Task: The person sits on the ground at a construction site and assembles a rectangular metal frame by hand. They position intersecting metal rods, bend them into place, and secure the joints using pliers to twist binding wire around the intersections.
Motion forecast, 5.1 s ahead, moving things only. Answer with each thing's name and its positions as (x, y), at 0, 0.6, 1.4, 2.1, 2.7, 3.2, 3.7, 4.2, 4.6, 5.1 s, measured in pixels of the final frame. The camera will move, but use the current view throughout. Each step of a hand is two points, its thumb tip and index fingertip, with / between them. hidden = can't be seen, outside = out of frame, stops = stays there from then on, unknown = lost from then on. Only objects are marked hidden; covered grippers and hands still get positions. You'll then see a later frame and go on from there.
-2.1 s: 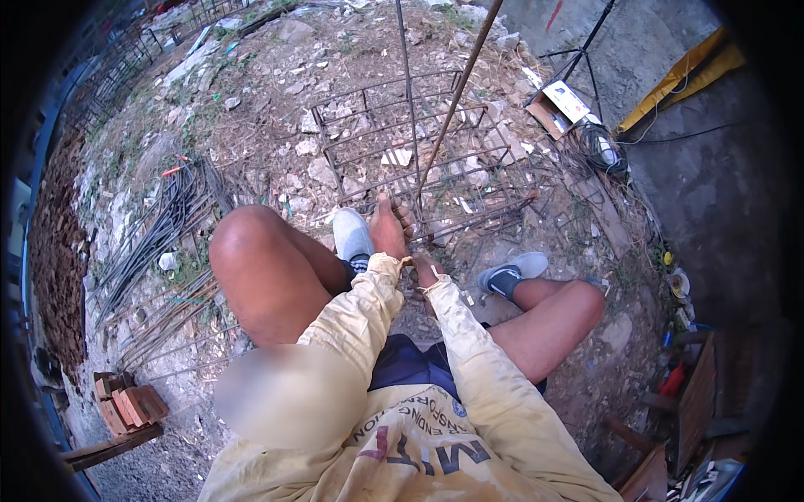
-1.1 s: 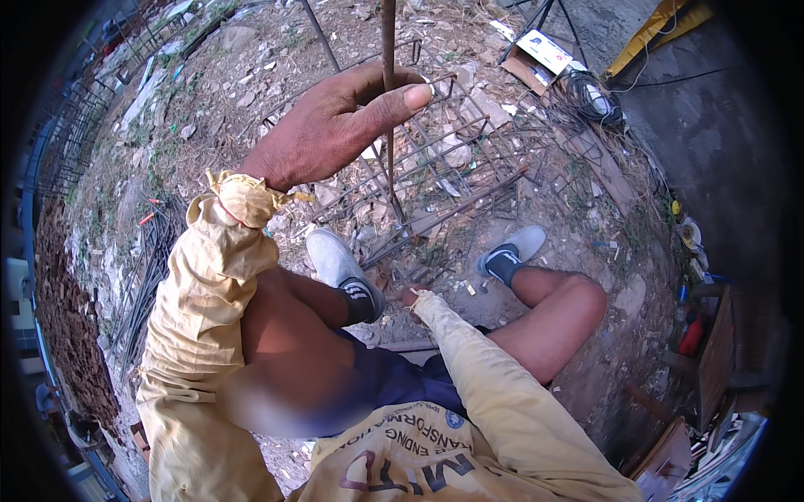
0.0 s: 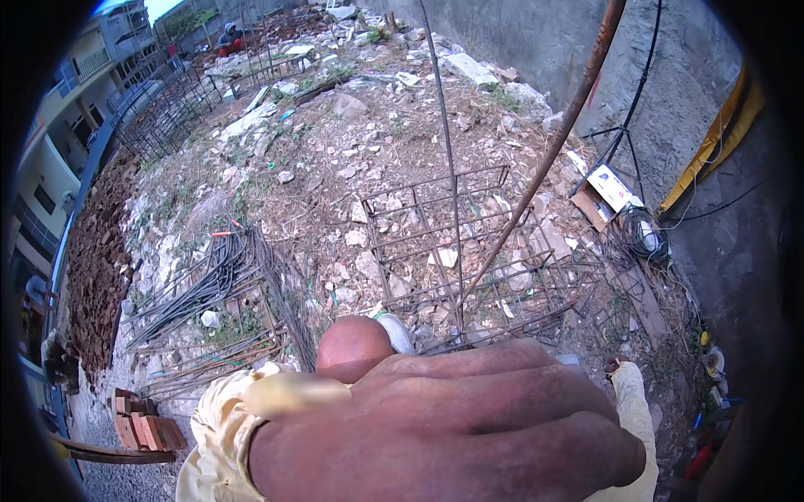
thin binding wire: hidden hidden (428, 297) (399, 267) (420, 283) (383, 258) (357, 261) (391, 263) (404, 262) (406, 263)
left hand: outside/(594, 488) outside (431, 285)/(430, 281) (404, 260)/(403, 265) (427, 272)/(419, 282) (389, 260)/(394, 268) (366, 262)/(374, 266) (402, 265)/(404, 269) (415, 268)/(414, 272) (418, 268)/(418, 275)
right hand: (609, 363)/(612, 359) (579, 370)/(583, 361) (418, 338)/(411, 331) (451, 394)/(453, 399) (454, 383)/(459, 393) (457, 380)/(457, 386) (466, 379)/(464, 383) (465, 379)/(462, 384) (467, 381)/(464, 386) (474, 385)/(470, 391)

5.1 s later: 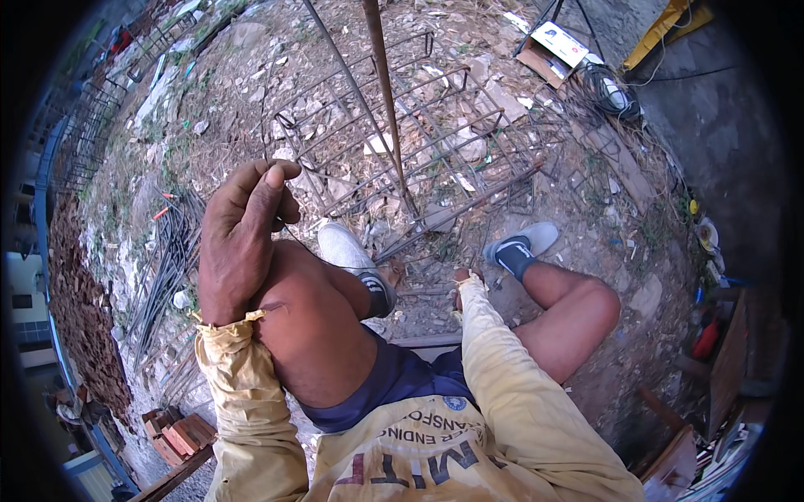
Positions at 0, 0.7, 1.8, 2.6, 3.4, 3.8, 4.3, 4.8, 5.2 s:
metal pliers: hidden (437, 219) (356, 226) (366, 234) (399, 226) (374, 231) (417, 224) (376, 241) (444, 281)
thin binding wire: (269, 168) (278, 185) (231, 212) (233, 209) (241, 207) (250, 200) (256, 195) (257, 195) (269, 208)
left hand: (280, 169)/(296, 175) (280, 194)/(293, 200) (237, 215)/(251, 220) (238, 211)/(252, 214) (242, 210)/(256, 213) (255, 202)/(269, 207) (265, 200)/(280, 206) (266, 201)/(280, 207) (291, 218)/(303, 226)
right hand: (457, 270)/(455, 276) (440, 209)/(441, 202) (361, 227)/(370, 218) (371, 213)/(365, 228) (384, 245)/(394, 257) (386, 222)/(371, 233) (409, 241)/(419, 254) (384, 220)/(379, 230) (445, 283)/(446, 287)

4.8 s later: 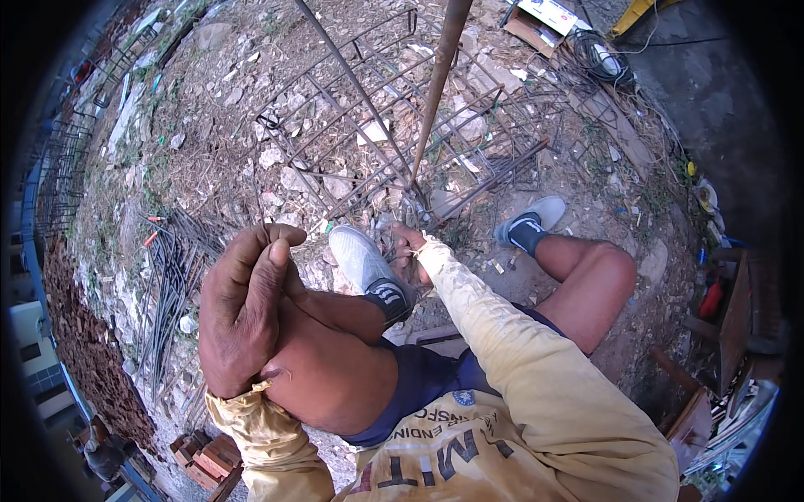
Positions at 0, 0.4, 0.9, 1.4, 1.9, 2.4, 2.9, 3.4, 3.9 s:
metal pliers: (388, 238) (463, 272) (398, 240) (365, 224) (361, 215) (430, 212) (353, 234) (399, 251) (471, 145)
thin binding wire: (269, 235) (290, 252) (247, 249) (236, 254) (243, 248) (250, 265) (269, 240) (265, 242) (259, 240)
left hand: (283, 243)/(298, 243) (322, 263)/(333, 265) (259, 248)/(277, 255) (248, 254)/(265, 262) (253, 251)/(269, 260) (262, 259)/(279, 266) (287, 243)/(296, 249) (279, 244)/(291, 251) (275, 248)/(287, 249)
right hand: (394, 216)/(390, 226) (465, 274)/(465, 277) (398, 224)/(392, 227) (379, 217)/(375, 213) (376, 207)/(361, 210) (426, 229)/(437, 237) (375, 207)/(366, 206) (411, 258)/(410, 252) (459, 189)/(463, 175)

